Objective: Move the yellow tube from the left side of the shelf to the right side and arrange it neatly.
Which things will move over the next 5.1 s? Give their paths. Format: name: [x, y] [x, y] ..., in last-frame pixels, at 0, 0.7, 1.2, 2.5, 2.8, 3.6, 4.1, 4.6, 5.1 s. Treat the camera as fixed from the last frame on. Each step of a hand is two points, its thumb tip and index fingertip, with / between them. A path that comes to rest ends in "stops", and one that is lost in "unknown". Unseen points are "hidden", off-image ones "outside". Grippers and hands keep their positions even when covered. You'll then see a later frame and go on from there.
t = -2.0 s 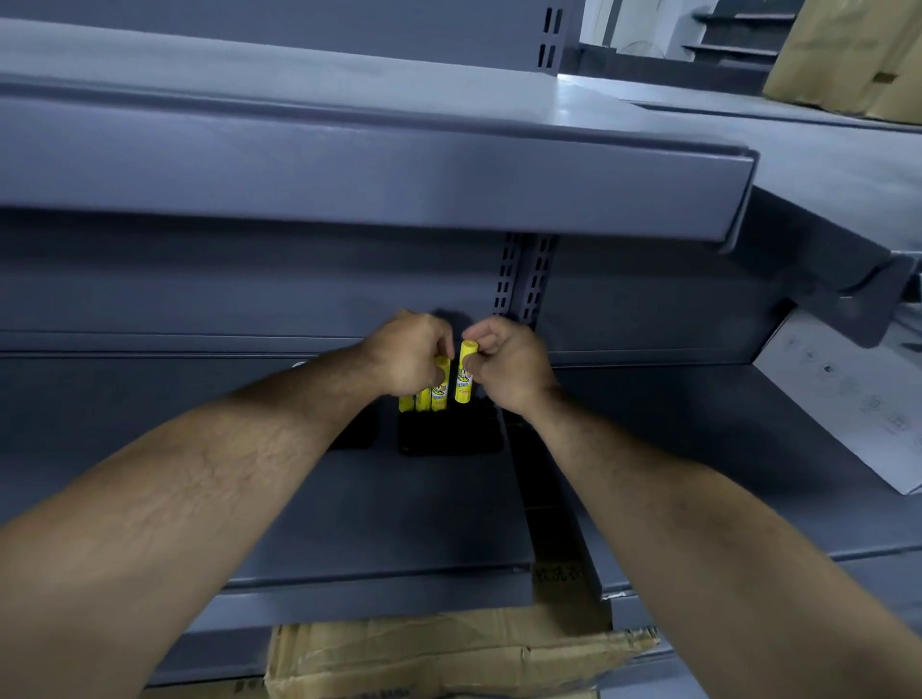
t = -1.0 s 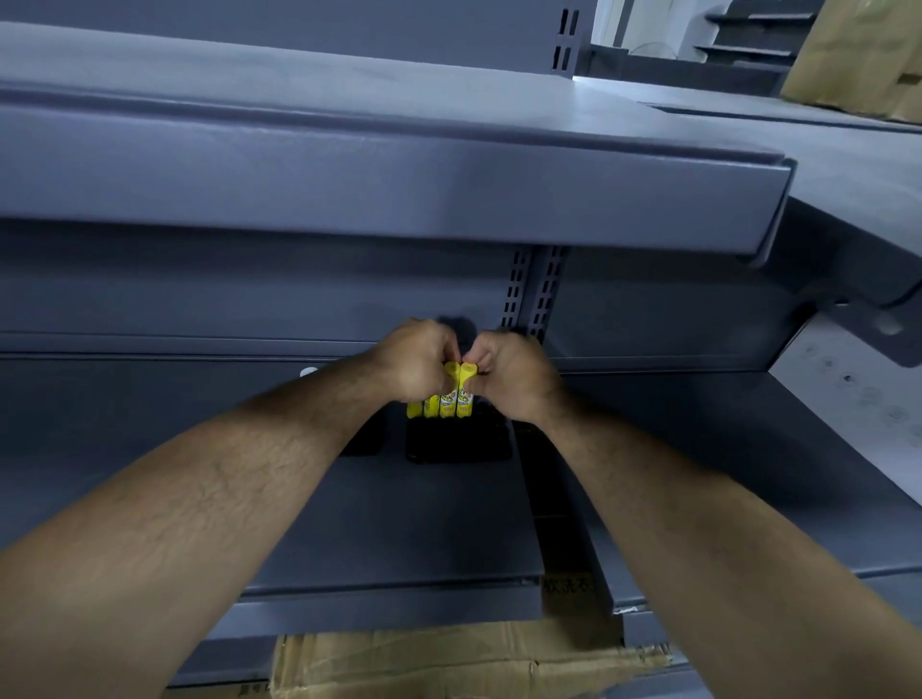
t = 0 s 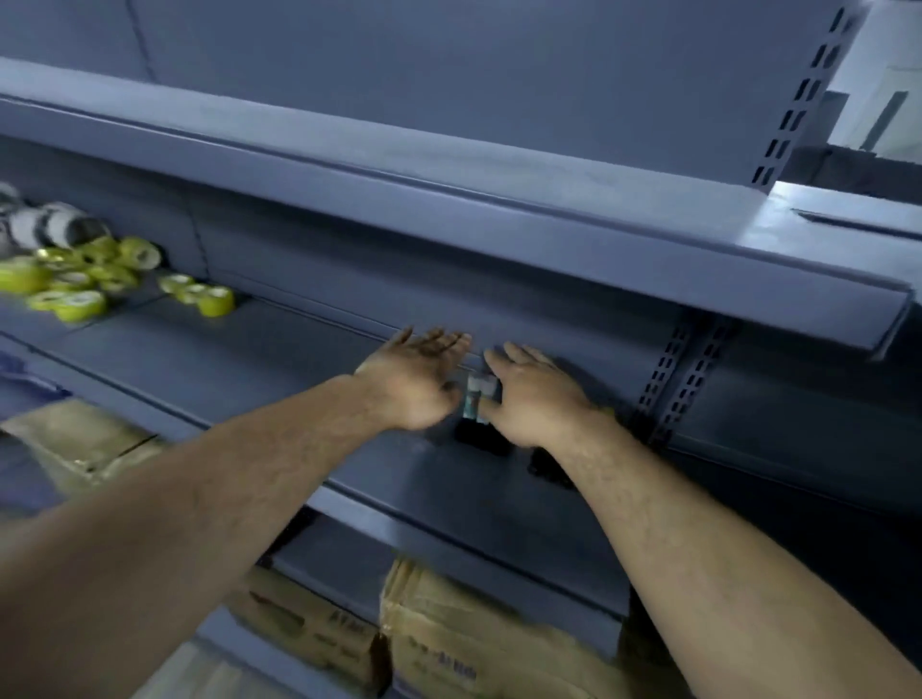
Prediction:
left hand: [457, 380]/[466, 328] outside outside outside outside outside outside outside outside
right hand: [474, 395]/[490, 342] outside outside outside outside outside outside outside outside

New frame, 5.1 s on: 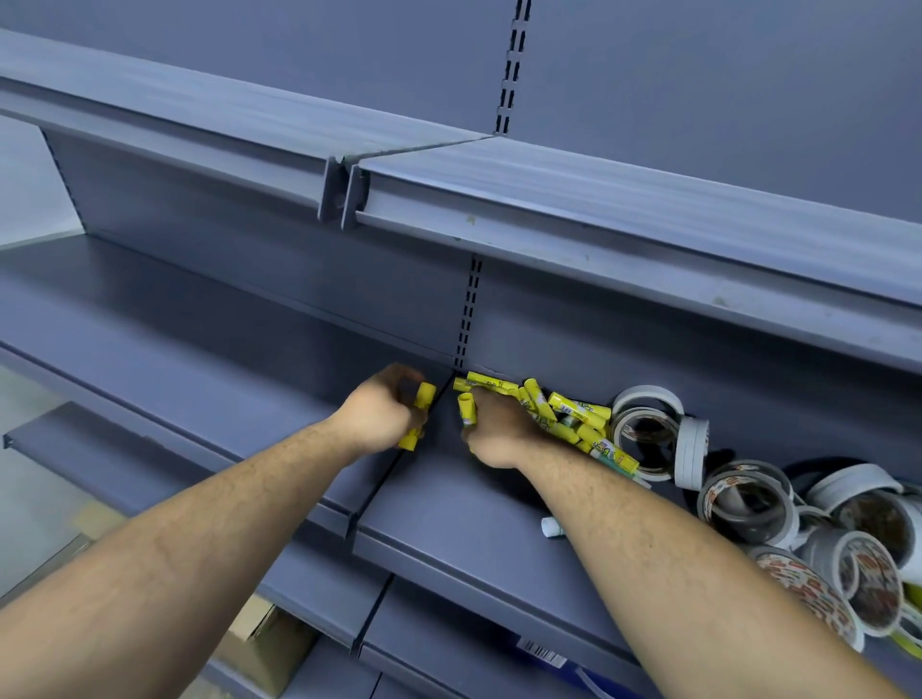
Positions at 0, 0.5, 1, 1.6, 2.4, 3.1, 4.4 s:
yellow glue stick tube: [418, 415] [457, 425] [671, 513] outside hidden hidden outside
yellow glue stick tube: [467, 409] [498, 427] [743, 533] hidden hidden hidden hidden
left hand: [421, 416]/[423, 385] [453, 430]/[470, 398] [682, 524]/[694, 486] outside unknown
right hand: [470, 427]/[470, 418] [501, 437]/[505, 399] [740, 531]/[752, 478] unknown

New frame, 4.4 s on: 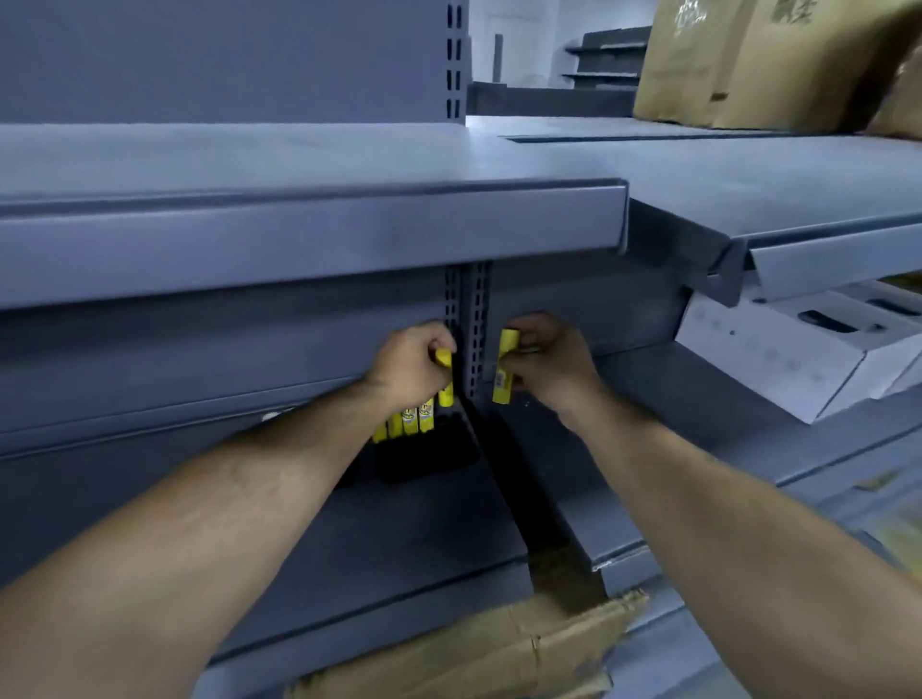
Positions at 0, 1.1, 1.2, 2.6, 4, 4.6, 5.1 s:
yellow glue stick tube: [445, 378] [445, 399] [444, 398] [431, 407] stops
yellow glue stick tube: [506, 366] [491, 353] [490, 354] [448, 393] [444, 407] stops
left hand: [439, 377]/[455, 359] [438, 391]/[453, 378] [441, 389]/[454, 377] [425, 400]/[438, 383] [428, 404]/[432, 386] [423, 393]/[435, 367] [372, 398]/[365, 335]
right hand: [499, 363]/[501, 332] [492, 351]/[487, 319] [491, 353]/[486, 321] [448, 383]/[445, 364] [450, 398]/[441, 381] [460, 398]/[437, 368] [416, 396]/[426, 357]

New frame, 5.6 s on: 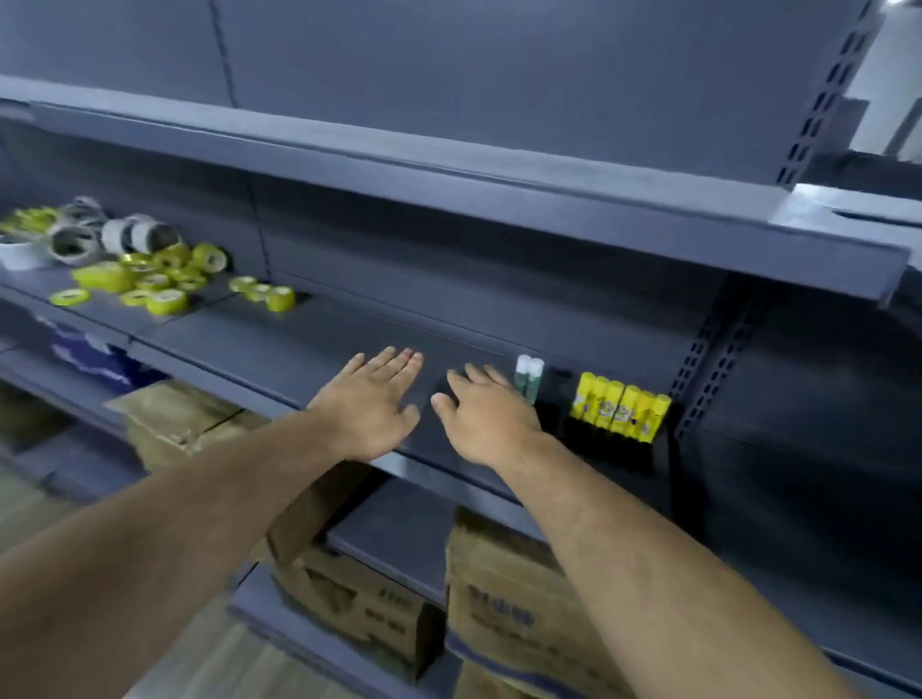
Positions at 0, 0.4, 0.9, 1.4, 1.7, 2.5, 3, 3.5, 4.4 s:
left hand: [406, 398]/[413, 346] [173, 373]/[180, 323] outside outside outside outside outside outside outside/[5, 216]
right hand: [433, 390]/[449, 364] [205, 364]/[232, 339] outside/[12, 291] outside outside outside outside outside/[8, 226] outside

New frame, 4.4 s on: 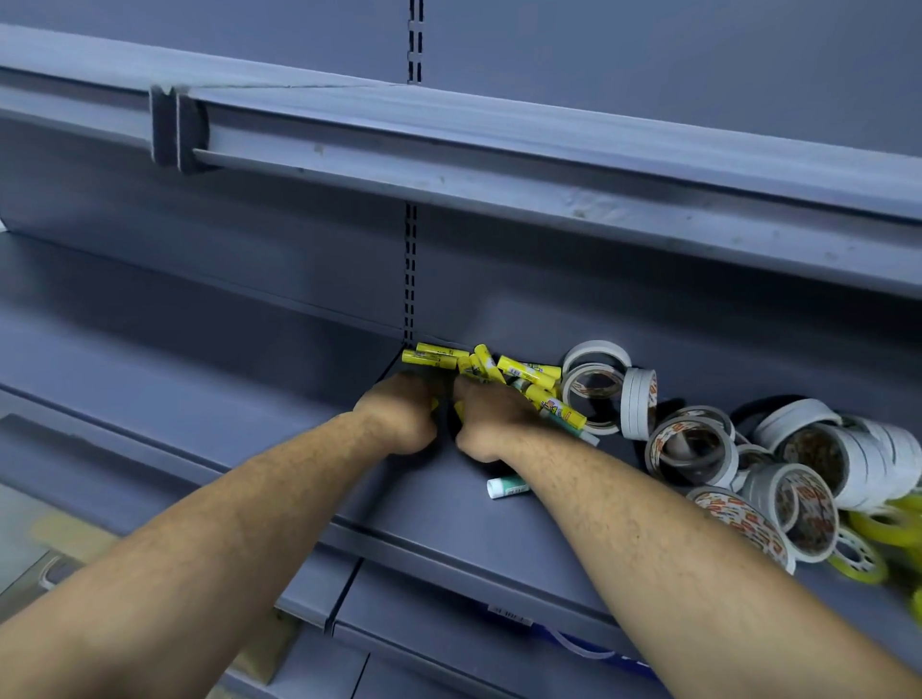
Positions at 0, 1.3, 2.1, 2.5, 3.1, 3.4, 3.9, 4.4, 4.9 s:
yellow glue stick tube: [434, 405] [424, 399] [415, 409] [408, 404] [482, 404] [594, 440] outside hidden hidden
yellow glue stick tube: [460, 411] [454, 406] [449, 391] [446, 384] [515, 407] [629, 442] outside hidden hidden
left hand: [430, 408]/[449, 392] [426, 393]/[437, 368] [412, 398]/[425, 375] [404, 395]/[419, 368] [483, 403]/[503, 369] [587, 434]/[617, 403] outside unknown
right hand: [469, 425]/[460, 399] [449, 387]/[447, 389] [478, 442]/[469, 442] [441, 389]/[439, 383] [516, 381]/[511, 368] [638, 417]/[631, 399] outside unknown

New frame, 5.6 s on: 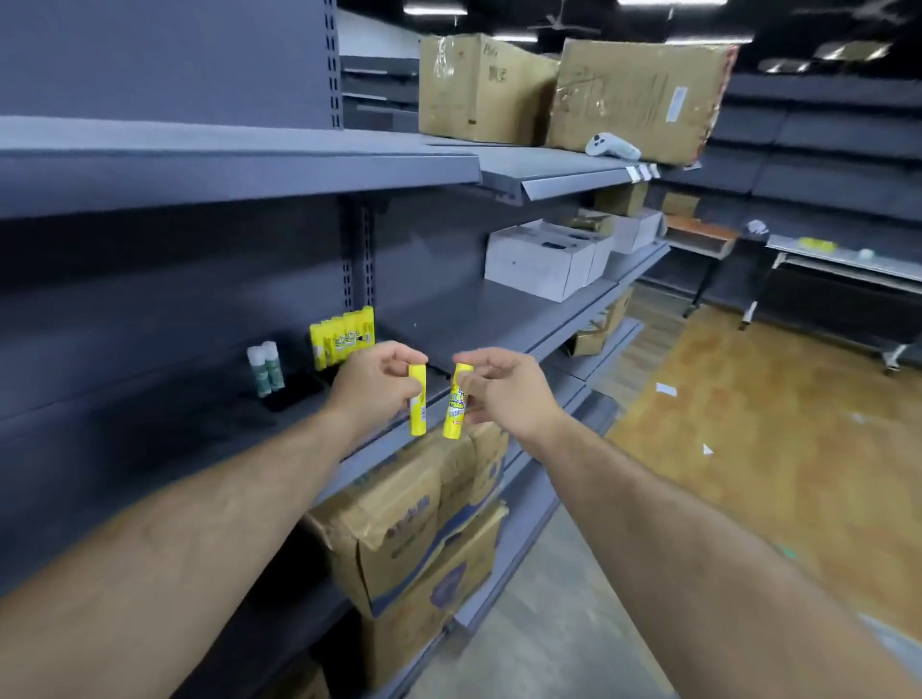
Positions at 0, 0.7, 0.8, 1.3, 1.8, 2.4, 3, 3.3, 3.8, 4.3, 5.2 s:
yellow glue stick tube: [418, 399] [332, 343] [329, 344] [326, 347] [330, 352] [331, 356] [331, 351] [328, 347] [328, 347] hidden hidden
yellow glue stick tube: [458, 401] [371, 320] [370, 317] [373, 317] [356, 322] [342, 339] [341, 338] [343, 340] [343, 340] hidden hidden
left hand: [409, 389]/[423, 364] [327, 338]/[335, 326] [323, 338]/[330, 329] [316, 347]/[317, 336] [322, 340]/[323, 342] [321, 340]/[322, 341] [319, 336]/[325, 334] [323, 323]/[297, 295] [143, 446]/[62, 417] unknown
right hand: [459, 377]/[452, 364] [365, 304]/[361, 295] [363, 304]/[358, 294] [365, 303]/[356, 294] [346, 313]/[340, 301] [333, 333]/[335, 329] [349, 330]/[335, 331] [336, 319]/[321, 308] [186, 420]/[142, 409] unknown

